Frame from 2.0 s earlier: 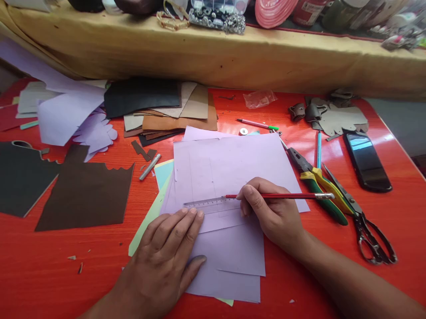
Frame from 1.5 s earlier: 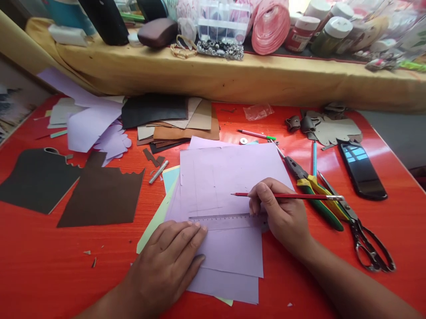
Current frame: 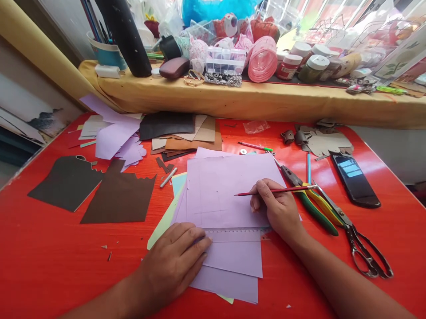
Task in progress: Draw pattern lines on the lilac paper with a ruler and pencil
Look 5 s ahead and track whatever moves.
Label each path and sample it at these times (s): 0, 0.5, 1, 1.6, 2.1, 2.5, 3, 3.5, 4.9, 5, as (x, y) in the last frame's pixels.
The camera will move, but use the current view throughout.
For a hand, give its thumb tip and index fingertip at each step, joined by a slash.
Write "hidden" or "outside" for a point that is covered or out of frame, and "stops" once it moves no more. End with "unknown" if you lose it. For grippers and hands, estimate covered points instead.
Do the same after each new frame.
clear plastic ruler: (225, 235) (226, 223) (225, 227) (224, 228) (220, 241) (221, 242) (218, 245) (216, 246) (217, 242) (217, 242)
left hand: (203, 247)/(213, 241) (198, 240)/(207, 231) (197, 234)/(206, 221) (201, 236)/(210, 221) (203, 239)/(211, 222) (216, 256)/(219, 232) (212, 254)/(219, 235) (209, 252)/(218, 233) stops

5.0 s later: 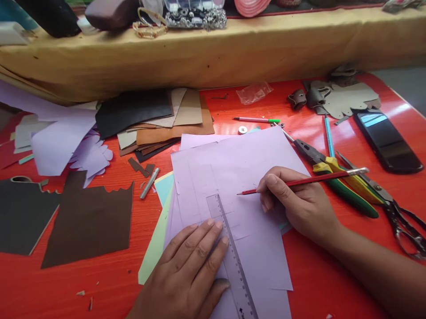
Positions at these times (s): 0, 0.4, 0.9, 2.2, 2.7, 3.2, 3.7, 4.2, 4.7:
clear plastic ruler: (228, 259) (228, 258) (228, 257) (229, 255) (228, 253) (226, 249) stops
left hand: (224, 274)/(228, 242) (222, 270)/(227, 239) (223, 272)/(228, 239) (223, 269)/(227, 236) (219, 269)/(226, 240) (219, 262)/(227, 231) stops

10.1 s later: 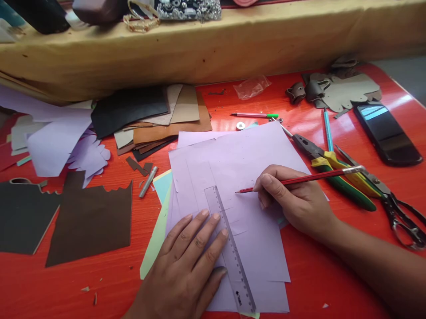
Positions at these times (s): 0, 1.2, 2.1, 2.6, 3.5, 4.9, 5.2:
red pencil with eraser: (299, 180) (300, 180) (299, 179) (296, 185) (287, 189) (279, 194) (278, 194)
right hand: (260, 173)/(262, 198) (260, 174)/(260, 198) (262, 171)/(261, 195) (259, 174)/(258, 201) (251, 181)/(252, 207) (246, 186)/(238, 201) (244, 186)/(236, 199)

